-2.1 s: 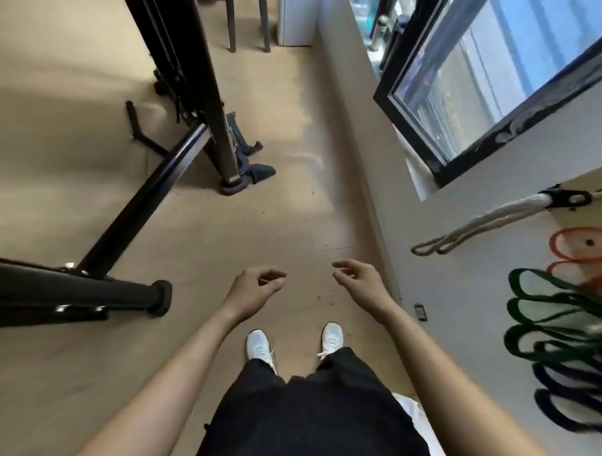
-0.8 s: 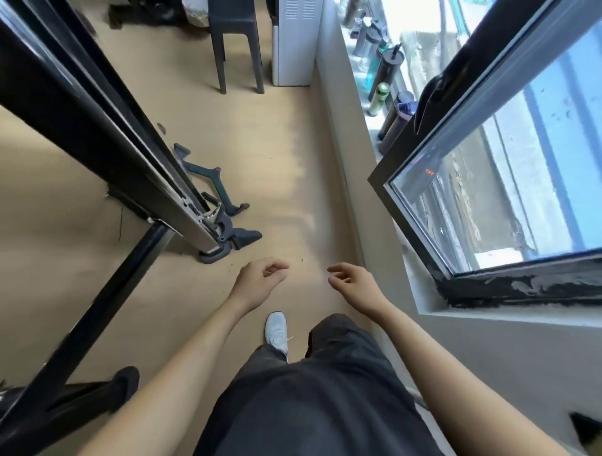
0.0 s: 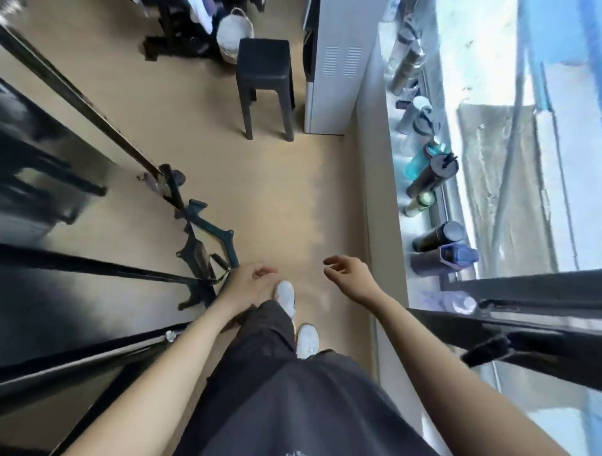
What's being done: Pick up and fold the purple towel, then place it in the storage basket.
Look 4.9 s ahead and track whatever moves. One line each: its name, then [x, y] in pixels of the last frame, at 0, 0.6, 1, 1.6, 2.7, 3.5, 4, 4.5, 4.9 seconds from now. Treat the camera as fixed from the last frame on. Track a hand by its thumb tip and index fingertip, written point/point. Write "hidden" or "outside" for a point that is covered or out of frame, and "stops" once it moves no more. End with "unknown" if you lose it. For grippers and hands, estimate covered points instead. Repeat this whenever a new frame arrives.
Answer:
purple towel: [211, 6] [211, 6] [211, 6] [211, 6] outside outside outside outside outside
left hand: [274, 276]/[278, 273] [231, 133]/[235, 134] [202, 67]/[206, 69] outside outside outside outside outside outside
right hand: [326, 272]/[324, 267] [285, 125]/[285, 127] [249, 54]/[248, 59] outside outside outside outside outside outside

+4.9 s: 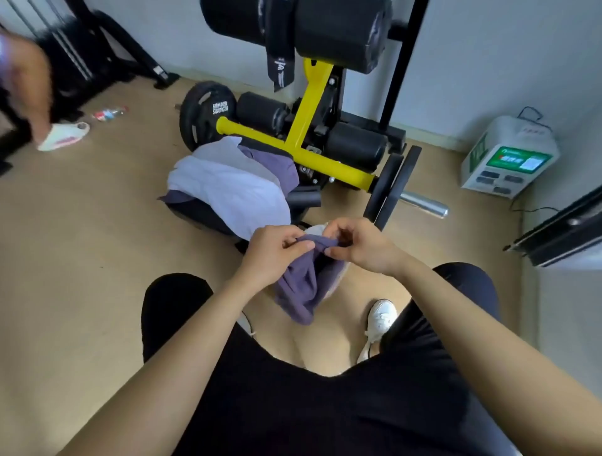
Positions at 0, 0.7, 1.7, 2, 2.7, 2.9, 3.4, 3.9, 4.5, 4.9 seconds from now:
purple towel: [307, 273] [274, 247] [307, 254] [309, 263] [309, 265] [303, 259] [288, 257] [294, 263] [286, 248] [288, 250]
left hand: [310, 242]/[303, 252] [209, 216]/[212, 212] [304, 233]/[308, 232] [306, 237]/[310, 234] [306, 240]/[314, 238] [296, 234]/[303, 236] [271, 228]/[279, 226] [270, 230]/[279, 226] [234, 215]/[239, 212] [231, 221]/[236, 219]
right hand: [328, 252]/[327, 246] [358, 244]/[356, 245] [324, 237]/[318, 228] [321, 241]/[316, 238] [315, 244]/[315, 239] [315, 251]/[312, 244] [301, 255]/[304, 252] [308, 251]/[312, 253] [340, 250]/[339, 246] [346, 242]/[348, 240]

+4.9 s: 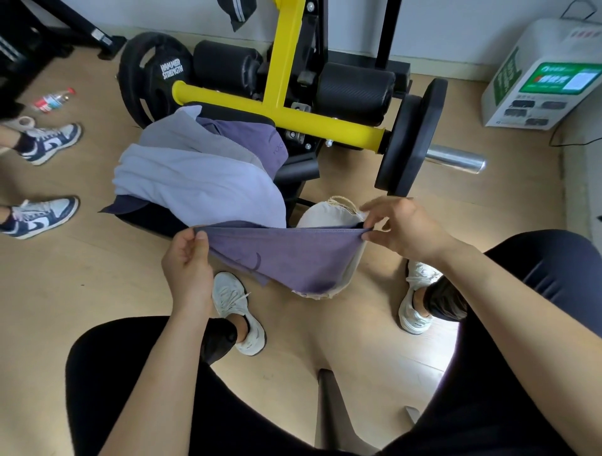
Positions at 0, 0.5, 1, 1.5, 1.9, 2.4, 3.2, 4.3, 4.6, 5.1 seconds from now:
purple towel: [287, 255] [308, 238] [321, 224] [319, 233] [325, 250] [318, 265] [312, 254] [293, 247] [285, 249] [309, 240]
left hand: [200, 233]/[205, 229] [226, 229]/[232, 227] [233, 220]/[241, 217] [248, 222]/[254, 223] [298, 238]/[300, 232] [312, 248]/[308, 234] [275, 257]/[280, 240] [257, 216]/[266, 222] [215, 216]/[223, 221] [243, 223]/[246, 225]
right hand: [365, 237]/[368, 233] [390, 197]/[390, 196] [399, 182]/[401, 181] [384, 193]/[391, 200] [339, 229]/[341, 237] [336, 252]/[318, 241] [341, 223]/[337, 219] [331, 273]/[329, 267] [353, 264]/[356, 259] [368, 210]/[371, 213]

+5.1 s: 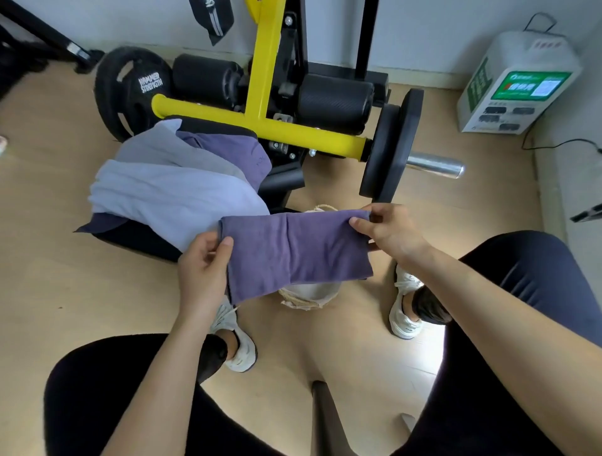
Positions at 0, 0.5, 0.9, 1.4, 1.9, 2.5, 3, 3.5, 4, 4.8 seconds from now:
purple towel: [294, 251] [307, 266] [298, 256] [302, 259] [301, 256] [300, 269] [294, 255] [312, 258] [317, 250] [323, 239]
left hand: [227, 238]/[230, 239] [298, 252]/[298, 247] [283, 245]/[281, 237] [257, 239]/[262, 239] [266, 245]/[246, 230] [289, 261]/[279, 241] [281, 251]/[266, 234] [312, 270]/[306, 241] [321, 255]/[308, 238] [332, 250]/[314, 236]
right hand: [353, 219]/[356, 222] [315, 248]/[307, 240] [325, 244]/[327, 225] [325, 223]/[327, 232] [324, 236]/[316, 200] [308, 276]/[301, 220] [305, 274]/[299, 227] [316, 279]/[307, 233] [347, 247]/[343, 225] [353, 252]/[346, 224]

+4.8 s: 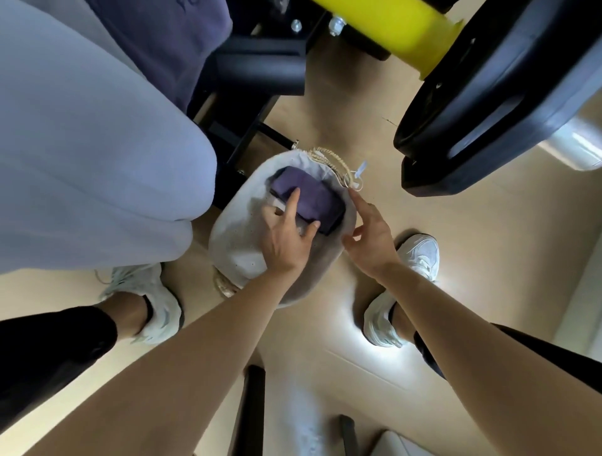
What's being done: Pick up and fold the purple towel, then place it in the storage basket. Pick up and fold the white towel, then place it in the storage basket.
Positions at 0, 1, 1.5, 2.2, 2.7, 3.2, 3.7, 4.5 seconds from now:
purple towel: [309, 198] [293, 207] stops
white towel: [89, 165] [89, 165] [89, 165] [63, 68] [65, 84] [22, 84] [146, 145] [293, 312]
left hand: [318, 223]/[296, 191] [311, 251]/[306, 220] outside outside outside unknown
right hand: [349, 236]/[352, 188] [347, 222]/[344, 198] [59, 102]/[57, 67] outside outside unknown

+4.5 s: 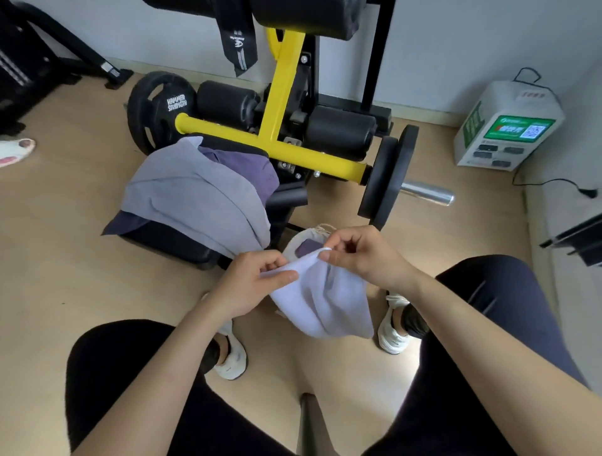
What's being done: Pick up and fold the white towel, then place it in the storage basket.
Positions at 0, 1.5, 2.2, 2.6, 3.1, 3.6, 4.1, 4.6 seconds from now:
white towel: [322, 293] [282, 266] [300, 277] [299, 291] [300, 291] [294, 298] [283, 276] [279, 267]
left hand: [295, 274]/[284, 282] [237, 245]/[235, 246] [273, 261]/[275, 246] [291, 266]/[287, 253] [288, 263]/[293, 254] [289, 270]/[294, 256] [219, 246]/[223, 238] [206, 243]/[211, 236]
right hand: [322, 254]/[327, 257] [346, 268]/[351, 266] [314, 257]/[313, 255] [310, 275]/[296, 253] [302, 266]/[299, 264] [297, 268]/[304, 267] [341, 283]/[343, 280] [354, 249]/[355, 243]

